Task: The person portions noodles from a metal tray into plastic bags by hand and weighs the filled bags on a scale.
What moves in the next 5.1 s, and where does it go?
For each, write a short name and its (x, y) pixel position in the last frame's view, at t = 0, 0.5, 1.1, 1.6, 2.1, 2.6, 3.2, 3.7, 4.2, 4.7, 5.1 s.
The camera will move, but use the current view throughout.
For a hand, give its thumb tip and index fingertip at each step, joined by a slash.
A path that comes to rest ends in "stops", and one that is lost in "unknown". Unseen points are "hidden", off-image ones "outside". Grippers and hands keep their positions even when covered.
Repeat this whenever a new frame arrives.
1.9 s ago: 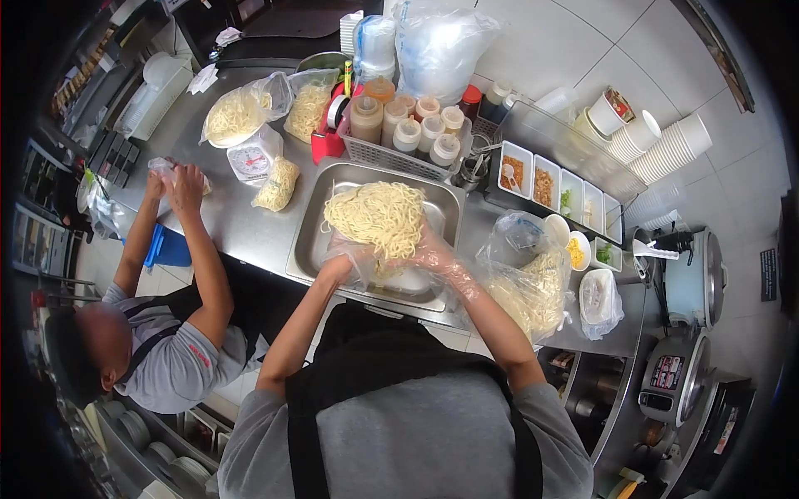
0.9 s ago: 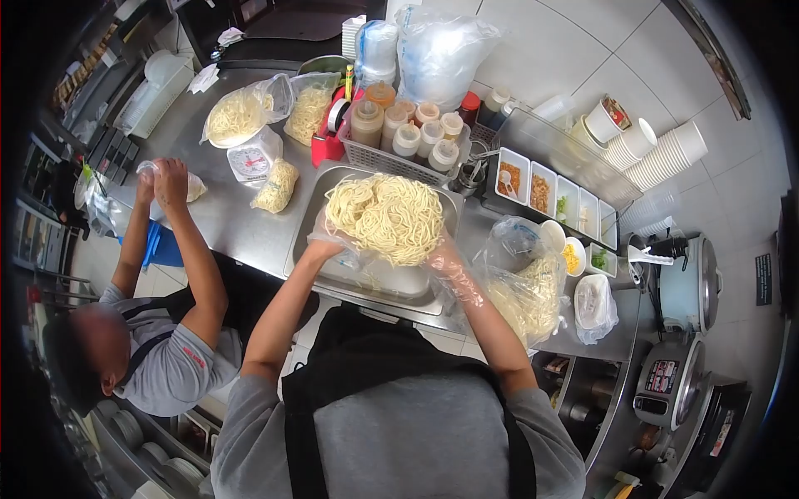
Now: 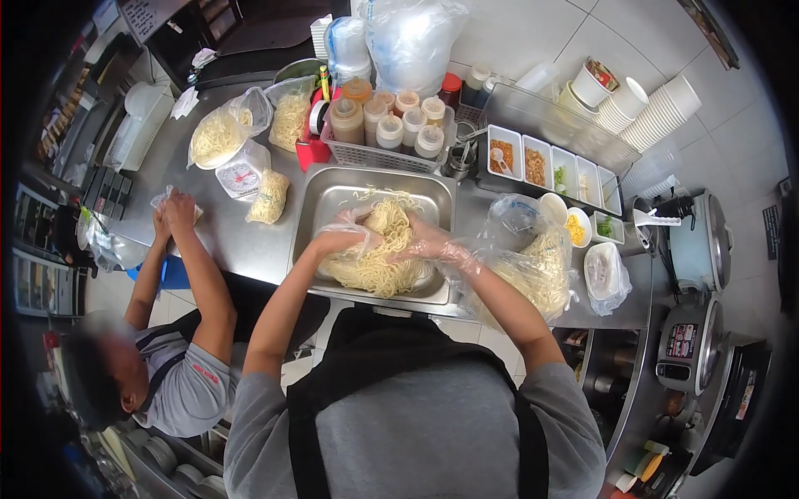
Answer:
clump of loose yellow noodles: (381, 246) (387, 230) (381, 245) (383, 246) (385, 245) (384, 247) (382, 251) (373, 243) stops
left hand: (375, 241)/(376, 212) (374, 232)/(368, 199) (375, 252)/(365, 210) (372, 244)/(367, 211) (382, 249)/(378, 208) (376, 238)/(369, 205) (374, 239)/(369, 208) (366, 256)/(354, 219) (365, 243)/(352, 216) (358, 242)/(350, 209) (370, 228)/(357, 202)
right hand: (391, 263)/(399, 208) (391, 252)/(403, 184) (400, 261)/(390, 206) (392, 242)/(392, 213) (395, 258)/(370, 213) (386, 243)/(380, 207) (396, 231)/(378, 208) (380, 259)/(370, 220) (366, 242)/(365, 206) (381, 248)/(361, 206) (361, 233)/(357, 205)

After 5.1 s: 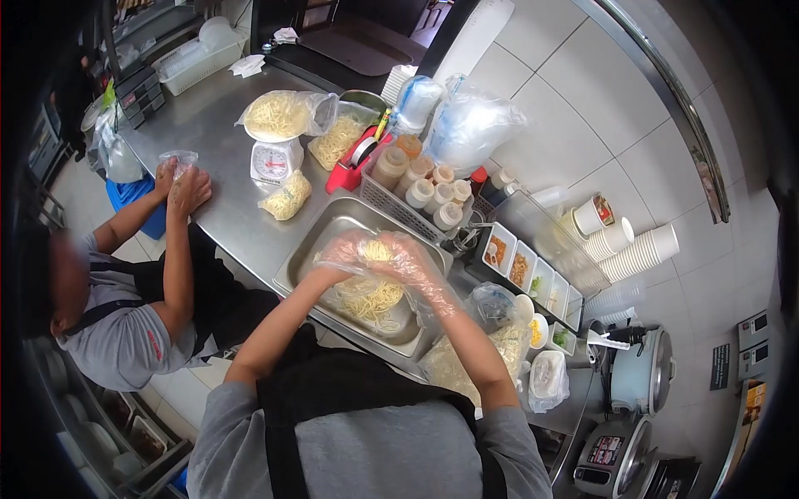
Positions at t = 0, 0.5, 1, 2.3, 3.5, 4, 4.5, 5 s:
clump of loose yellow noodles: (372, 281) (377, 278) (375, 279) (368, 265) (369, 270) (376, 280) (392, 259) (371, 267)
left hand: (375, 266)/(372, 239) (374, 265)/(373, 243) (367, 268)/(365, 241) (350, 234)/(350, 239) (350, 289)/(344, 280) (395, 257)/(384, 244) (368, 279)/(377, 224) (360, 291)/(368, 242)
right hand: (372, 267)/(378, 242) (386, 259)/(387, 242) (379, 280)/(374, 245) (388, 264)/(392, 244) (393, 278)/(404, 247) (390, 288)/(389, 285) (391, 286)/(419, 253) (366, 301)/(382, 248)

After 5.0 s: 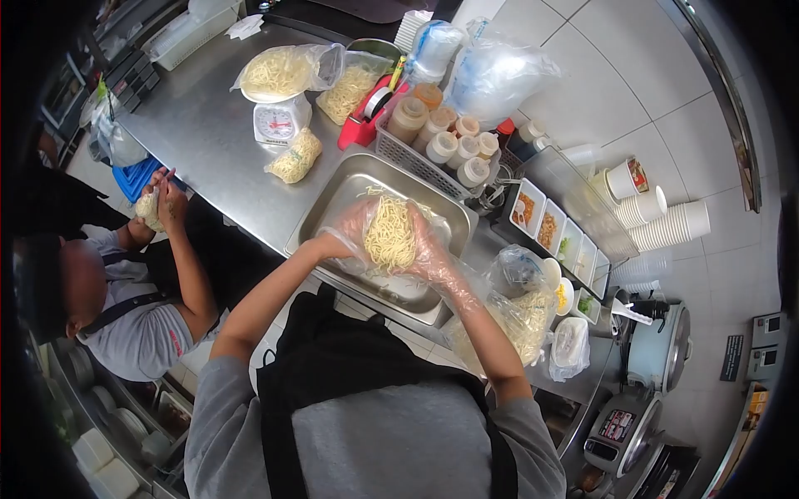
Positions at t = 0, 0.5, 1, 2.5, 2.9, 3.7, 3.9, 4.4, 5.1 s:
clump of loose yellow noodles: (390, 232) (391, 232) (397, 233) (384, 242) (394, 234) (385, 253) (388, 249) (395, 247) (393, 238)
left hand: (378, 257)/(385, 203) (378, 240)/(382, 212) (374, 244)/(375, 206) (398, 221)/(406, 189) (388, 229)/(394, 194) (408, 228)/(423, 213) (412, 226)/(424, 213) (393, 218)/(401, 201) (371, 234)/(367, 214)
right hand: (384, 270)/(401, 211) (398, 246)/(401, 211) (402, 264)/(406, 220) (407, 229)/(419, 197) (413, 242)/(429, 211) (435, 225)/(431, 225) (430, 238)/(434, 230) (414, 246)/(430, 209) (416, 232)/(425, 203)

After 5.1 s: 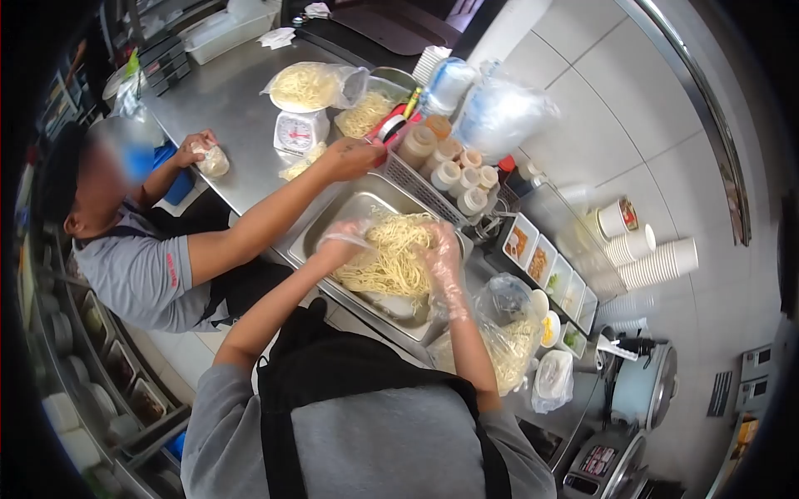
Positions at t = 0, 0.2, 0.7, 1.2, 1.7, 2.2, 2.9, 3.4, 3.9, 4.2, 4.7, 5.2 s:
clump of loose yellow noodles: (392, 253) (396, 253) (405, 231) (407, 259) (407, 266) (404, 272) (405, 261) (408, 260) (413, 258) (412, 245) (421, 268) (408, 265)
left hand: (371, 247)/(370, 228) (372, 254)/(371, 238) (384, 260)/(386, 214) (377, 288)/(382, 226) (386, 291)/(398, 242) (393, 289)/(406, 248) (388, 290)/(395, 230) (394, 284)/(399, 232) (393, 283)/(404, 226) (403, 267)/(410, 212) (405, 283)/(428, 226) (393, 271)/(411, 233)
right hand: (414, 250)/(425, 223) (415, 254)/(416, 235) (422, 258)/(438, 222) (421, 293)/(437, 248) (401, 302)/(418, 244) (396, 291)/(413, 252) (402, 298)/(427, 247) (387, 284)/(429, 232) (400, 291)/(449, 242) (389, 275)/(437, 225) (420, 292)/(437, 241) (399, 280)/(422, 239)

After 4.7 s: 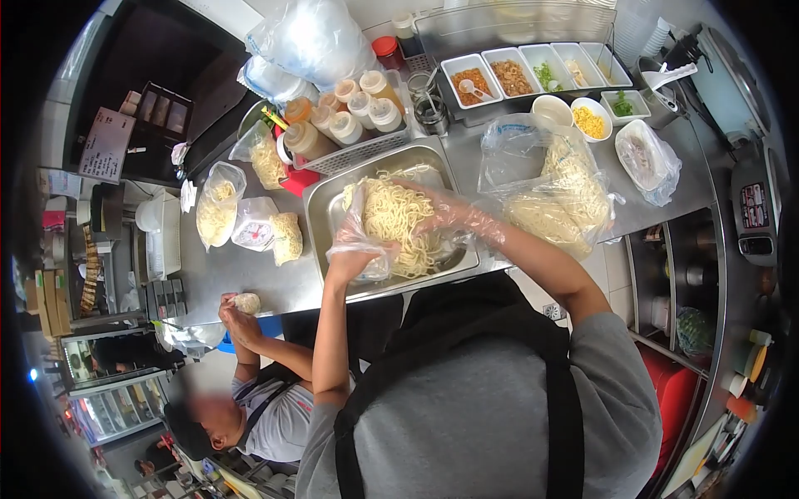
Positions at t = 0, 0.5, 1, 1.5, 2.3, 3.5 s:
clump of loose yellow noodles: (398, 221) (389, 228) (382, 220) (395, 221) (400, 229) (379, 221)
left hand: (399, 246)/(363, 189) (386, 245)/(363, 205) (377, 258)/(356, 227) (390, 249)/(382, 194) (387, 244)/(377, 208) (362, 219)/(351, 192)
right hand: (415, 241)/(392, 181) (393, 249)/(377, 197) (413, 251)/(373, 194) (406, 248)/(387, 190) (414, 244)/(381, 202) (405, 238)/(385, 186)

